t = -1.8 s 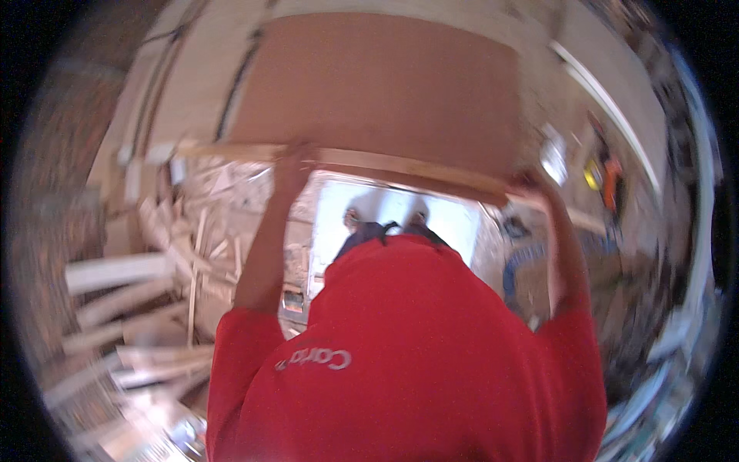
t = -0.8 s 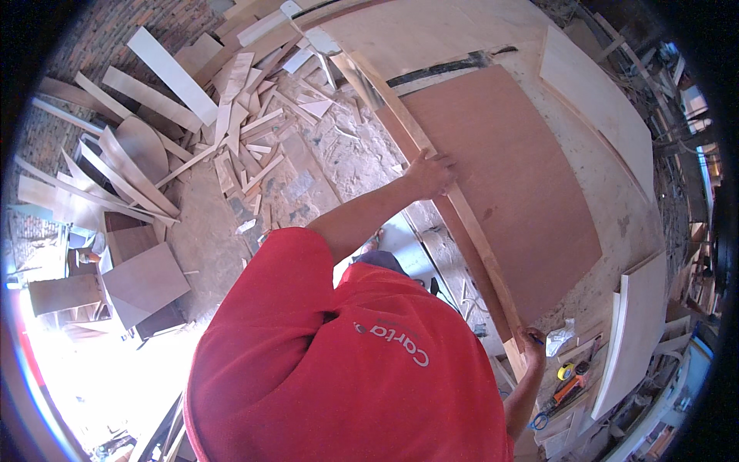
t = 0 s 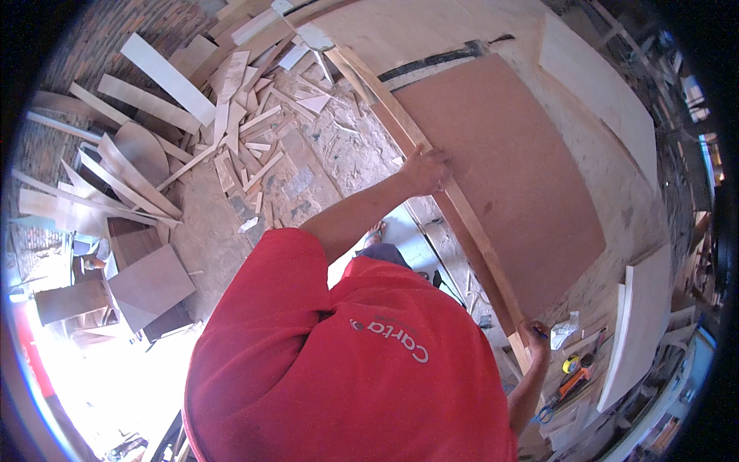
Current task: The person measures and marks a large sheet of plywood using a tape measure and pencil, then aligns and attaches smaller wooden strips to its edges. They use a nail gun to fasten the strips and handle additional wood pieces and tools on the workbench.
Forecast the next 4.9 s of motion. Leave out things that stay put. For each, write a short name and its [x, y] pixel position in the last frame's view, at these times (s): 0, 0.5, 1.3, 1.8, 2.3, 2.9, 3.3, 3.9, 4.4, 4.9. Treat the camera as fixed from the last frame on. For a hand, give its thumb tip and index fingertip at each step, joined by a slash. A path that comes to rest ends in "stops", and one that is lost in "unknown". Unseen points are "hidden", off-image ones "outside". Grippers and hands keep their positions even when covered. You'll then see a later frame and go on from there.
long thin wooden strip: [446, 180] [452, 204] [443, 193] [438, 171] [427, 166] [444, 197] [445, 201] [454, 205] [440, 197] [545, 212]
blue pen: [539, 331] [531, 325] [543, 328] [417, 210] [387, 136] [476, 272] [508, 333] [518, 337] [506, 317] [521, 367]
left hand: [438, 186]/[446, 171] [438, 178]/[441, 148] [441, 182]/[464, 142] [452, 198]/[474, 159] [444, 181]/[468, 158] [437, 183]/[463, 144] [430, 175]/[460, 149] [421, 170]/[453, 133] [425, 172]/[448, 135] [453, 175]/[454, 172]
right hand: [521, 324]/[527, 325] [516, 317]/[519, 324] [534, 314]/[539, 309] [399, 185]/[402, 179] [382, 125]/[388, 122] [475, 257]/[477, 256] [508, 320]/[505, 319] [519, 325]/[523, 320] [499, 316]/[510, 311] [516, 354]/[528, 356]

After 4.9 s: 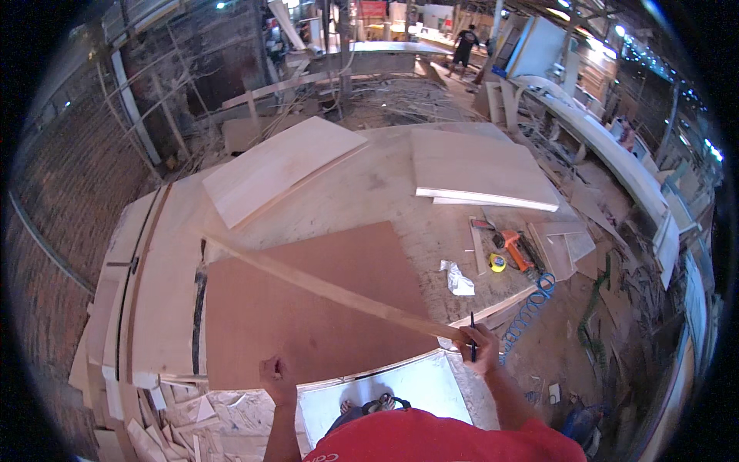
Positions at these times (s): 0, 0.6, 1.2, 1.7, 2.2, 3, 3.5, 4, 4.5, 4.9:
reddish-brown plywood sheet: [318, 306] [318, 306] [313, 311] [309, 319] [311, 318] [315, 316] stops
long thin wooden strip: [335, 293] [410, 247] [448, 236] [446, 231] [454, 237] stops
blue pen: [472, 338] [505, 352] [517, 306] [509, 296] [432, 302] [448, 323] [452, 330] [452, 339] [449, 341] [447, 349]
left hand: [280, 362]/[279, 359] [328, 356]/[322, 345] [339, 370]/[324, 360] [330, 381]/[313, 392] [329, 377]/[332, 376] [269, 384]/[273, 382] [270, 382]/[274, 382] [272, 378]/[281, 377] stops
right hand: [457, 344]/[463, 331] [491, 346]/[501, 340] [507, 303]/[512, 300] [499, 296]/[506, 286] [421, 306]/[423, 291] [431, 322]/[443, 311] [437, 329]/[448, 321] [436, 335]/[450, 331] [434, 335]/[445, 332] [432, 349]/[440, 346]

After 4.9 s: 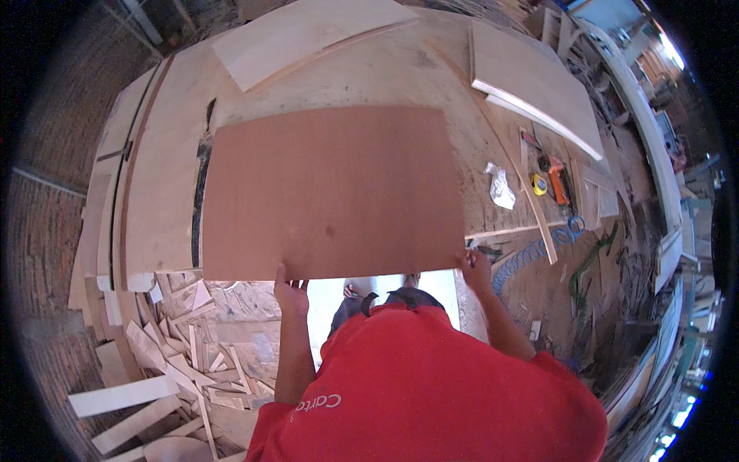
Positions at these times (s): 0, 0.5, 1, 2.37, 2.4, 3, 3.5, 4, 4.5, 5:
reddish-brown plywood sheet: [333, 191] [334, 198] [340, 205] [353, 208] [354, 208] [344, 199] [330, 191] [323, 193] [330, 179] [318, 189]
blue pen: [471, 259] [458, 143] [431, 123] [462, 136] [460, 129] [451, 137] [452, 213] [516, 220] [583, 203] [583, 194]
left hand: [277, 265]/[285, 262] [351, 289]/[356, 289] [361, 276]/[359, 274] [338, 335]/[330, 339] [341, 335]/[334, 337] [313, 338]/[310, 337] [212, 284]/[212, 281] [267, 238]/[244, 230] [385, 218]/[349, 199] [379, 225]/[347, 206]
right hand: [457, 255]/[463, 254] [448, 154]/[454, 133] [417, 131]/[424, 117] [452, 141]/[455, 129] [450, 135]/[453, 122] [447, 141]/[451, 135] [449, 213]/[457, 210] [508, 220]/[518, 211] [573, 195]/[585, 195] [576, 192]/[588, 189]

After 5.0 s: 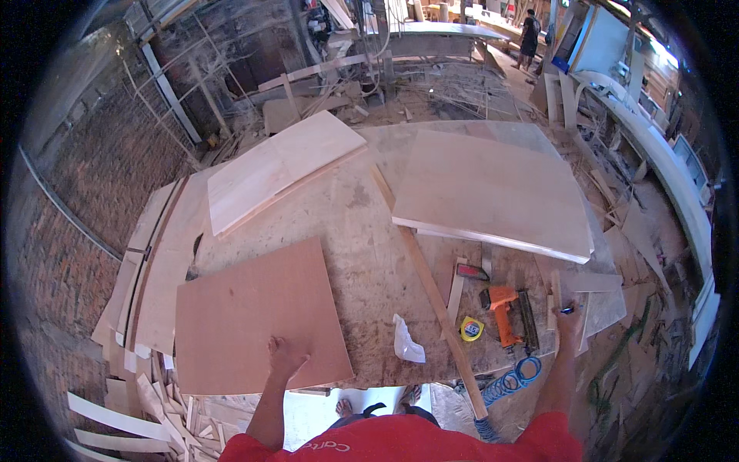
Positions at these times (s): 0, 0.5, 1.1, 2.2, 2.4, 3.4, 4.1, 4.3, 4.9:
blue pen: [566, 311] [505, 363] [313, 446] [351, 398] [356, 396] [348, 392] [347, 394] [350, 394] [354, 393]
L-shaped wooden try square: [581, 283] [613, 332] [274, 360] [316, 342] [314, 339] [318, 339] stops
left hand: [308, 359]/[285, 339] [316, 348]/[301, 327] [232, 306]/[262, 321] [314, 321]/[309, 314] [309, 356]/[299, 326] [299, 386]/[302, 354] [299, 391]/[299, 356] stops
right hand: [554, 311]/[574, 300] [567, 402]/[595, 370] [284, 441]/[302, 402] [331, 388]/[339, 386] [334, 384]/[342, 383] stops

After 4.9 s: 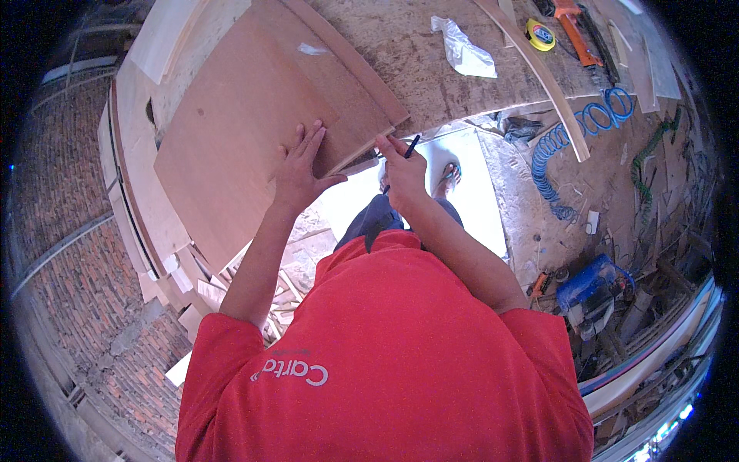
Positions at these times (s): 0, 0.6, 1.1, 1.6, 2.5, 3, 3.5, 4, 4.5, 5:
blue pen: [411, 149] [438, 143] [379, 48] outside [457, 170] [439, 154] [410, 245] [402, 259] stops
L-shaped wooden try square: [337, 83] [338, 78] [340, 78] [346, 80] [326, 79] [245, 188] [243, 194] [245, 179] [249, 168] [248, 169]
left hand: [345, 181]/[322, 129] [349, 176]/[327, 127] [352, 181]/[330, 132] [349, 189]/[331, 138] [330, 184]/[315, 143] [261, 265]/[241, 235] [253, 261]/[237, 235] [257, 245]/[239, 220] [263, 232]/[243, 206] [261, 234]/[241, 207]
right hand: [379, 140]/[383, 140] [413, 135]/[408, 146] [361, 46]/[367, 46] outside [448, 169]/[448, 157] [425, 153]/[423, 139] [400, 242]/[402, 229] [392, 256]/[395, 244] stops

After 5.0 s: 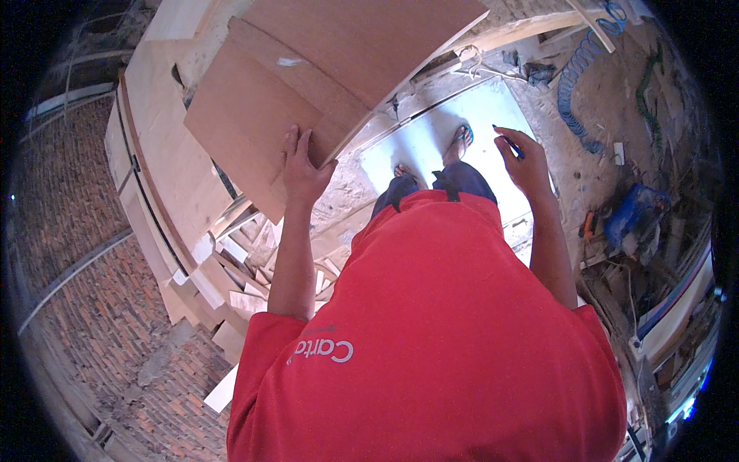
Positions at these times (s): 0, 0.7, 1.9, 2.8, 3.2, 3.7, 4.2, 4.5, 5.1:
blue pen: [510, 142] [508, 142] [294, 19] [369, 83] [433, 118] [364, 79] [260, 14] [303, 30] [442, 65]
L-shaped wooden try square: [316, 84] [315, 86] [320, 87] [323, 81] [320, 78] [320, 84] [322, 87] [320, 84] [306, 74]
left hand: [333, 162]/[307, 131] [333, 163]/[307, 132] [341, 172]/[330, 135] [343, 166]/[331, 128] [342, 166]/[329, 125] [340, 171]/[329, 131] [342, 175]/[330, 135] [345, 168]/[332, 130] [351, 154]/[322, 125]
right hand: [501, 141]/[498, 129] [497, 141]/[495, 130] [290, 23]/[295, 21] [358, 86]/[358, 83] [421, 120]/[420, 115] [353, 84]/[354, 81] [250, 21]/[258, 17] [292, 37]/[297, 33] [417, 59]/[410, 51]

